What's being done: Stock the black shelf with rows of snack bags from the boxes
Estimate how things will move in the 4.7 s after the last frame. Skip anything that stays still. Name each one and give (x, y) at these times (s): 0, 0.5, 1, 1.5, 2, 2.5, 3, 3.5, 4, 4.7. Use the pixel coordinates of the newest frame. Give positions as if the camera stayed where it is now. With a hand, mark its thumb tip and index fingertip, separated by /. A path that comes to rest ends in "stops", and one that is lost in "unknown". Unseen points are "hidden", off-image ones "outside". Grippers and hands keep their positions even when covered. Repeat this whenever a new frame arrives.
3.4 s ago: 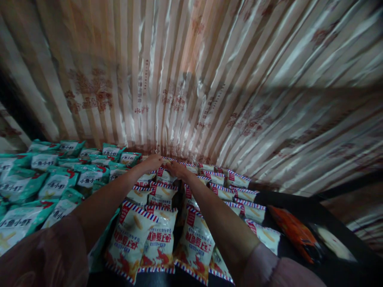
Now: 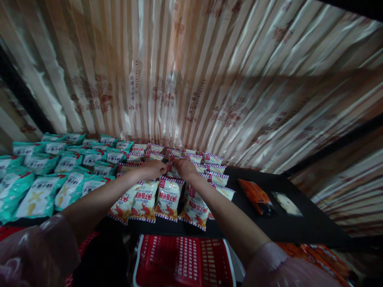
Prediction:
left hand: (163, 171)/(163, 176) (164, 165)/(167, 166) (161, 163)/(163, 161) (161, 162)/(162, 160) (166, 162)/(166, 164) (165, 163)/(166, 164) stops
right hand: (177, 165)/(173, 165) (173, 163)/(170, 162) (169, 161)/(166, 160) (177, 163)/(177, 160) (176, 163)/(173, 167) (179, 158)/(177, 158) (178, 155)/(177, 157) (176, 153)/(176, 156) (173, 152)/(173, 155) (170, 152)/(169, 156)

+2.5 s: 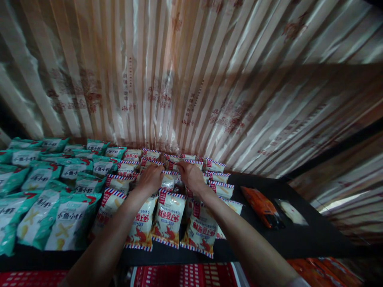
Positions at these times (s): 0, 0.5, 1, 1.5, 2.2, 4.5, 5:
cream shrimp snack bag with striped edges: (172, 167) (173, 166) (171, 166) (169, 166) (169, 166) (167, 179) (167, 179)
right hand: (179, 167)/(177, 166) (177, 163)/(176, 164) (174, 161)/(175, 163) (171, 160)/(171, 162) (168, 160)/(167, 164) (170, 157)/(172, 162) unknown

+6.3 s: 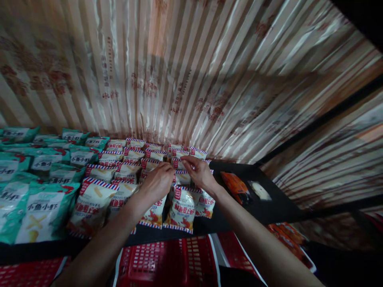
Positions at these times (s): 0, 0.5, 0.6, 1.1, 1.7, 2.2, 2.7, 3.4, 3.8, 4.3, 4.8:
left hand: (173, 175)/(175, 178) (168, 186)/(173, 185) (168, 187)/(172, 186) (169, 185)/(171, 186) (172, 186)/(172, 185) (174, 185)/(173, 187) (172, 184)/(172, 186) (172, 179)/(173, 178) (168, 171)/(170, 167) stops
right hand: (184, 161)/(179, 159) (185, 190)/(181, 184) (183, 191)/(180, 186) (183, 186)/(178, 187) (178, 185)/(174, 185) (182, 173)/(179, 173) (178, 170)/(178, 175) (173, 169)/(173, 175) (173, 169)/(172, 173) (184, 162)/(180, 162) (179, 161)/(178, 161)

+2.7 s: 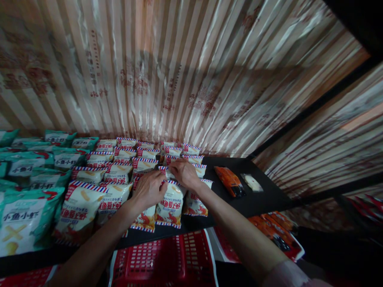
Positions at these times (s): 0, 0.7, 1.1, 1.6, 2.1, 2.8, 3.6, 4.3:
left hand: (165, 182)/(164, 184) (164, 176)/(165, 176) (160, 169)/(163, 165) stops
right hand: (170, 167)/(171, 172) (165, 167)/(165, 172) (165, 167)/(164, 170) (177, 159)/(173, 159) (172, 158)/(170, 159) (165, 157)/(163, 158) (174, 148)/(171, 147) (171, 147)/(170, 149)

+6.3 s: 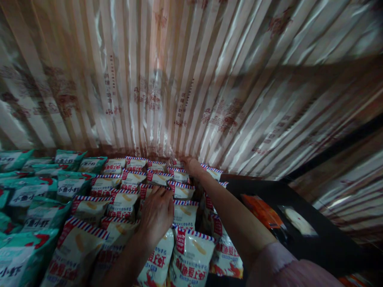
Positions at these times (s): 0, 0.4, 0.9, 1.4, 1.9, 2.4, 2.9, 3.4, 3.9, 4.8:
left hand: (169, 197)/(174, 197) (169, 197)/(175, 198) (169, 197)/(174, 197) (169, 197)/(174, 196) (168, 197)/(174, 197) (168, 197)/(174, 197) (170, 200)/(175, 198) outside/(232, 275) outside outside
right hand: (183, 163)/(179, 162) (179, 162)/(179, 161) (175, 163)/(178, 163) (174, 161)/(175, 161) (174, 160)/(179, 161) (174, 162)/(176, 164) (177, 159)/(180, 160) (211, 180)/(203, 173) (270, 248)/(257, 229) (240, 273)/(234, 246)

